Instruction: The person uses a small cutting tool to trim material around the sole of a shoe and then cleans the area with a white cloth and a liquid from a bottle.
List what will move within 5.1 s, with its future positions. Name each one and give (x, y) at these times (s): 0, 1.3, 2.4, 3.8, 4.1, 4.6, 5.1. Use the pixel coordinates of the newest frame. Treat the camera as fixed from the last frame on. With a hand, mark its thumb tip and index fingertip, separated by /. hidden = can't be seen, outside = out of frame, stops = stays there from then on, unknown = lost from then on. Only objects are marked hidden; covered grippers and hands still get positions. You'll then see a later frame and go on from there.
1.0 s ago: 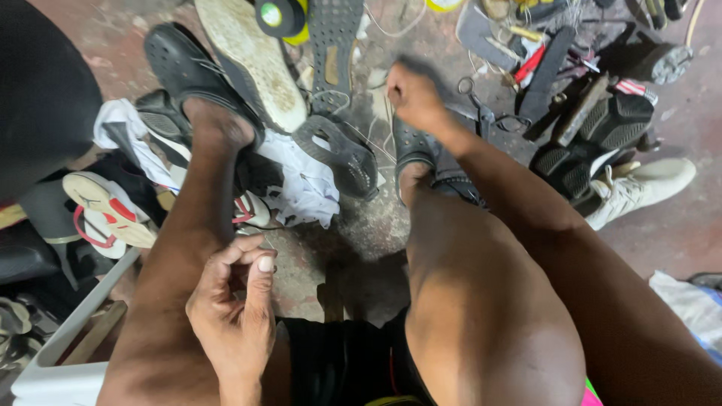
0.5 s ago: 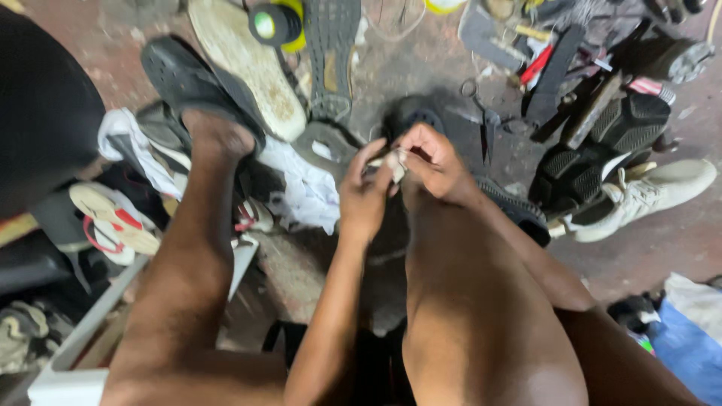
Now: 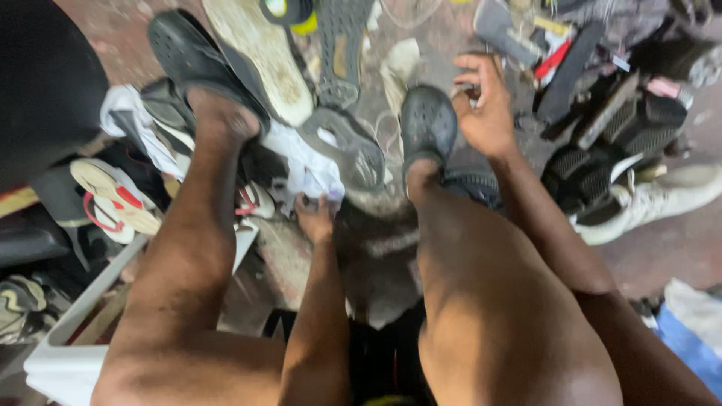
white cloth: (307, 169) (380, 169) (400, 156) (398, 148) (402, 143) (393, 131) (399, 128)
left hand: (321, 190)/(304, 191) (379, 195)/(373, 186) (390, 161)/(386, 154) (396, 128)/(395, 117) (406, 125)/(395, 113) (375, 43)/(358, 32) unknown
right hand: (457, 91)/(459, 62) (428, 129)/(427, 133) (409, 153)/(410, 153) (415, 130)/(414, 120) (415, 117)/(414, 115) (427, 106)/(423, 101) (436, 106)/(438, 102)

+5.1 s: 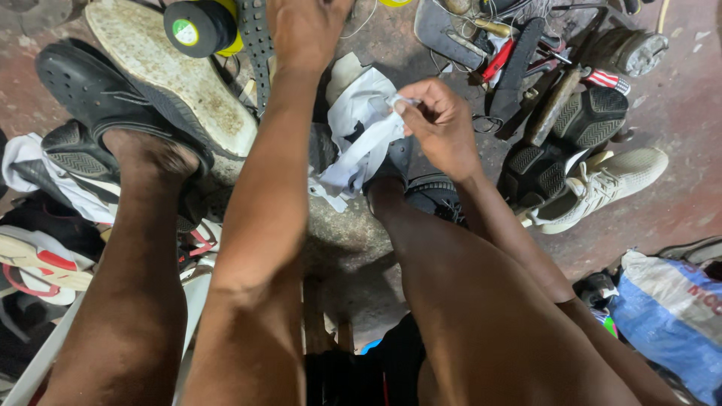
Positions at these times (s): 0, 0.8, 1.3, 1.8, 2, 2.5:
white cloth: (361, 135) (359, 159) (356, 156) (355, 154) (359, 149) (346, 138)
right hand: (400, 105)/(402, 100) (373, 89)/(370, 79) (365, 85)/(364, 84) (363, 83)/(362, 84) (376, 74)/(371, 71) (390, 126)/(380, 121)

